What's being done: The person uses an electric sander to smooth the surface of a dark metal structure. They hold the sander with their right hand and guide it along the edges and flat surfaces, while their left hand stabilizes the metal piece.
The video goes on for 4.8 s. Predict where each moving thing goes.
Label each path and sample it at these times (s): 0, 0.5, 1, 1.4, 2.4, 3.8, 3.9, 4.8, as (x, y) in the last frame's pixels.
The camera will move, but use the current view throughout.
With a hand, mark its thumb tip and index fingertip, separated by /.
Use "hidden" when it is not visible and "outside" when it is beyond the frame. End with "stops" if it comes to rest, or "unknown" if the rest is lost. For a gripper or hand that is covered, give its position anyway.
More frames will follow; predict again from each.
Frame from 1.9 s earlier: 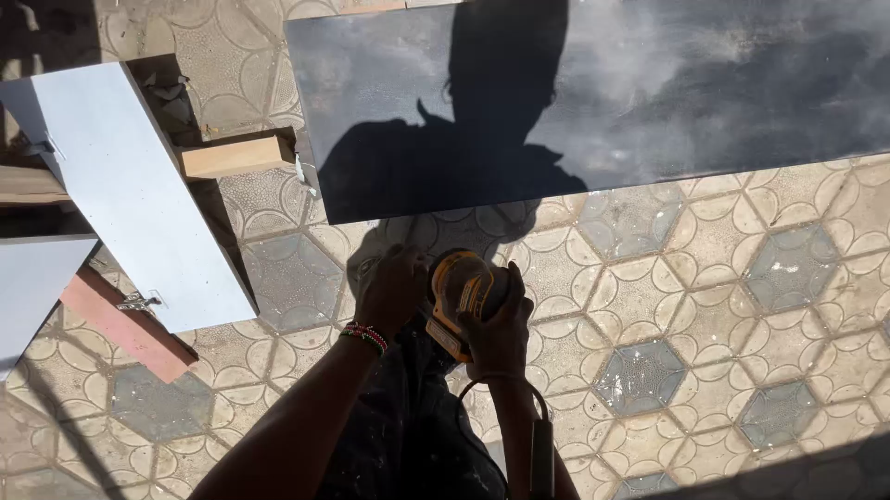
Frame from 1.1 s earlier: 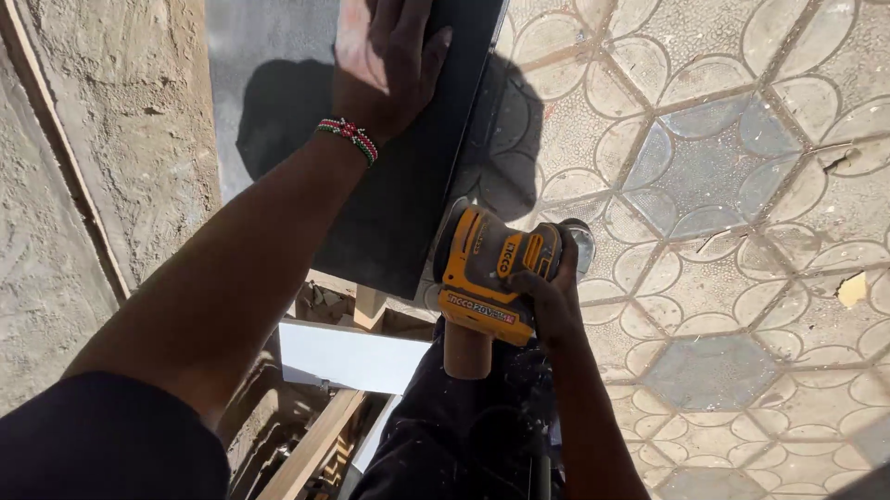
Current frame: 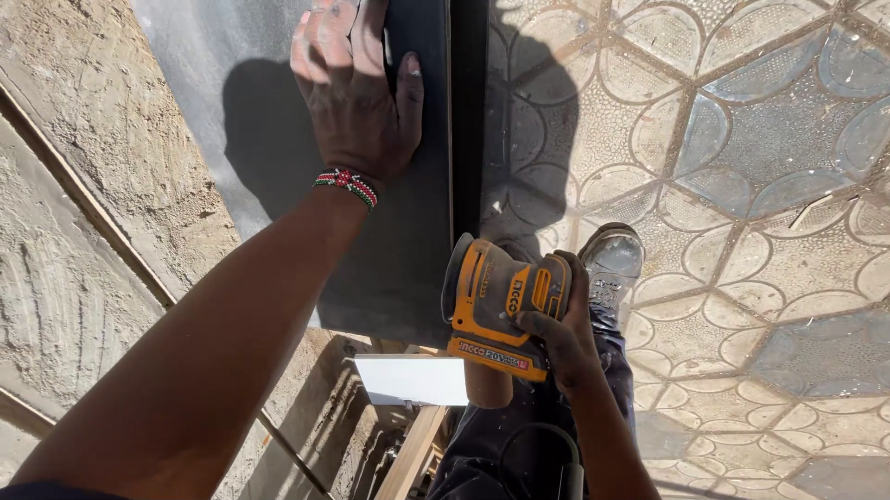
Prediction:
orange cordless orbital sander: (503, 308) (530, 146) (504, 309) (496, 312) (499, 275) outside outside (531, 29)
left hand: (410, 57)/outside (410, 59)/(364, 4) (415, 64)/(371, 12) (417, 60)/outside outside outside outside outside
right hand: (525, 319)/(552, 257) (551, 174)/(619, 72) (525, 318)/(546, 257) (517, 329)/(552, 258) (522, 289)/(556, 207) outside outside (576, 34)/outside

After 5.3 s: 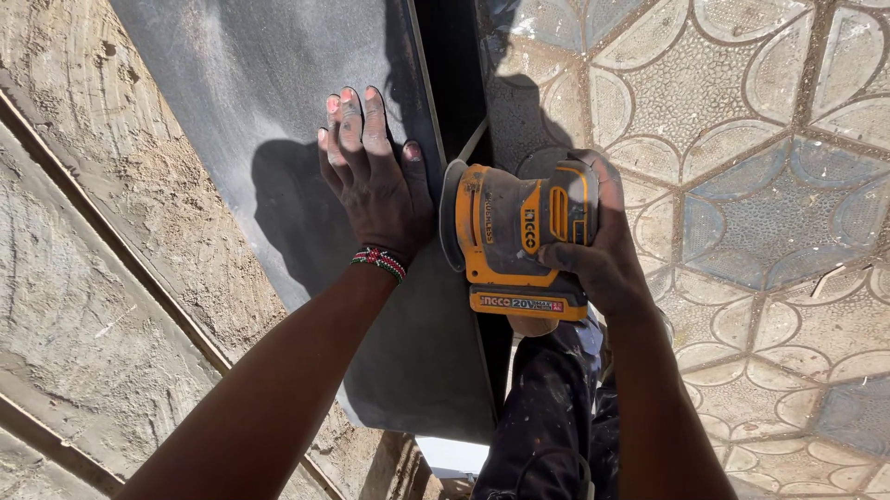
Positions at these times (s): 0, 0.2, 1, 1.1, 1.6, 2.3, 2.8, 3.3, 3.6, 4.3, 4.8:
orange cordless orbital sander: (517, 243) (523, 217) (529, 283) (533, 316) (529, 296) (523, 270) (537, 167) (528, 176) (529, 157) (527, 358) (542, 448)
left hand: (405, 143)/(370, 96) (406, 143)/(370, 94) (410, 134)/(377, 88) (414, 131)/(385, 87) (424, 144)/(421, 149) (481, 30)/outside outside outside outside (434, 176)/(408, 135) (466, 323)/(438, 287)
right hand: (543, 257)/(577, 156) (551, 237)/(579, 139) (560, 299)/(584, 201) (560, 336)/(575, 237) (555, 317)/(582, 217) (553, 294)/(581, 193) (567, 165)/(585, 93) (559, 181)/(579, 104) (562, 162)/(578, 93) (550, 369)/(575, 299) (562, 457)/(578, 399)

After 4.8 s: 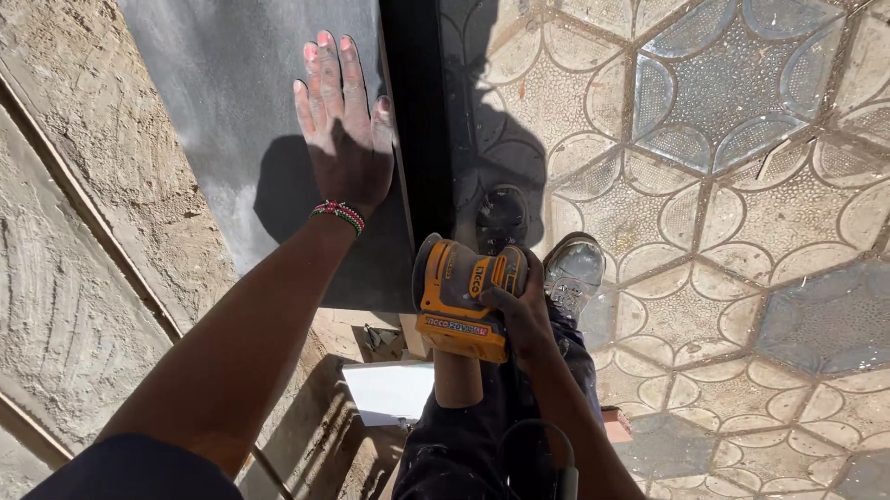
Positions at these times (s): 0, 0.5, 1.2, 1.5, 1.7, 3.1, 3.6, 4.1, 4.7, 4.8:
orange cordless orbital sander: (467, 296) (576, 287) (593, 310) (631, 308) (632, 292) (542, 182) (519, 232) (523, 196) (523, 250) (524, 246)
dark grey open shelf cabinet: (299, 146) (297, 148) (312, 149) (363, 124) (365, 111) (323, 138) stops
left hand: (380, 94)/(347, 39) (445, 278)/(441, 266) (451, 274)/(449, 283) (494, 277)/(494, 294) (495, 285)/(496, 305) (476, 260)/(442, 245) (468, 269)/(437, 254) (475, 265)/(442, 255) (471, 240)/(445, 230) (471, 239)/(445, 228)
right hand: (488, 295)/(514, 249) (584, 277)/(622, 246) (609, 306)/(639, 274) (642, 304)/(678, 271) (649, 287)/(686, 259) (550, 173)/(581, 137) (530, 216)/(556, 188) (538, 190)/(561, 155) (532, 240)/(561, 201) (531, 235)/(560, 197)

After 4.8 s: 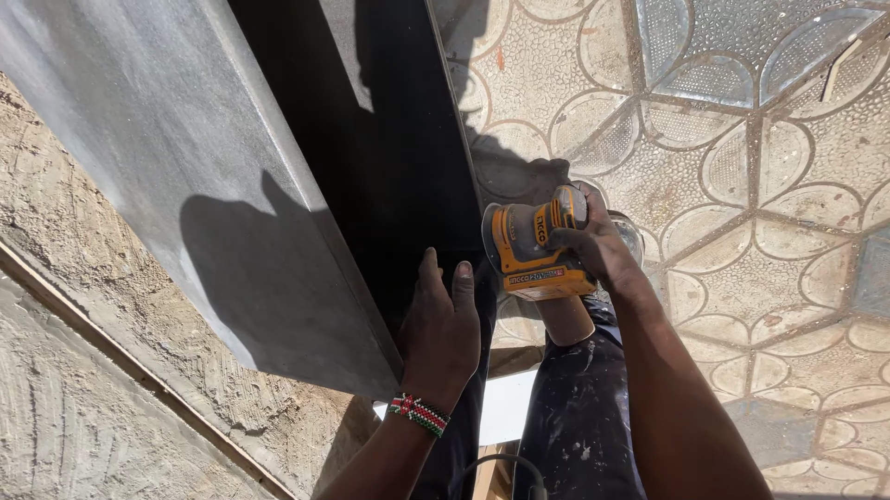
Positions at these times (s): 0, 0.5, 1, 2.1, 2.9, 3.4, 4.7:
orange cordless orbital sander: (537, 247) (517, 139) (528, 247) (535, 266) (484, 416) (505, 353) (395, 61)
left hand: (463, 264)/(435, 251) (461, 257)/(429, 240) (439, 252)/(425, 229) (486, 208)/(494, 201) (434, 261)/(442, 258) (424, 343)/(409, 362) outside
right hand: (542, 235)/(568, 182) (527, 133)/(554, 71) (537, 237)/(568, 192) (534, 270)/(576, 215) (501, 430)/(539, 327) (520, 353)/(559, 282) (389, 54)/outside

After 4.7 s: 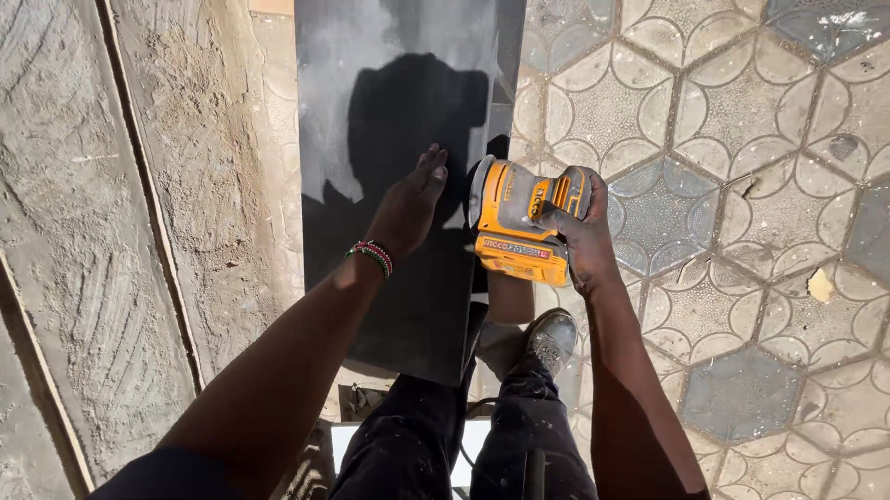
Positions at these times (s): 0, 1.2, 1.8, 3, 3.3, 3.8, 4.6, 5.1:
orange cordless orbital sander: (524, 219) (551, 226) (627, 206) (646, 171) (624, 132) (580, 120) (536, 146) (532, 158)
dark grey open shelf cabinet: (400, 174) (400, 174) (417, 163) (413, 149) (413, 134) (409, 94) stops
left hand: (439, 166)/(443, 149) outside (533, 155)/(517, 166) (473, 214)/(456, 213) (483, 212)/(467, 210) (572, 138)/(551, 166) (630, 96)/(627, 97) (609, 95)/(607, 94)
right hand: (533, 222)/(581, 176) (579, 228)/(590, 187) (640, 200)/(672, 169) (660, 158)/(692, 123) (639, 108)/(671, 82) (591, 109)/(609, 103) (562, 131)/(570, 125) (549, 141)/(564, 141)

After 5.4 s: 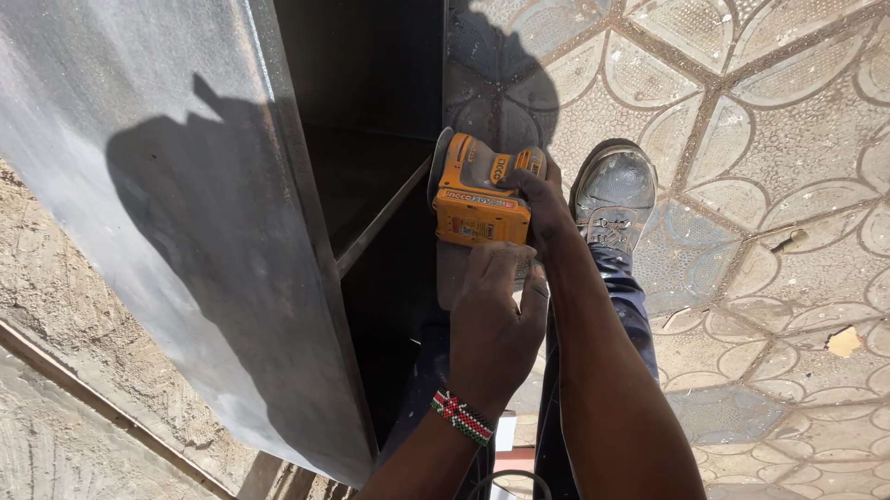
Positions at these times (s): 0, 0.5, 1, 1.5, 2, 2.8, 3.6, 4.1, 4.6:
orange cordless orbital sander: (484, 189) (496, 144) (477, 226) (473, 226) (488, 180) (466, 206) (485, 162) (488, 190) (490, 191)
left hand: (533, 268)/(534, 254) (503, 222)/(508, 235) (481, 233)/(478, 255) (487, 228)/(471, 264) (496, 180)/(488, 214) (470, 236)/(462, 258) (483, 180)/(485, 203) (501, 180)/(485, 213) (504, 175)/(480, 210)
right hand: (493, 179)/(526, 152) (507, 134)/(548, 95) (493, 227)/(528, 161) (490, 225)/(524, 172) (503, 170)/(539, 139) (485, 205)/(536, 147) (489, 156)/(548, 117) (503, 174)/(531, 150) (504, 176)/(525, 157)

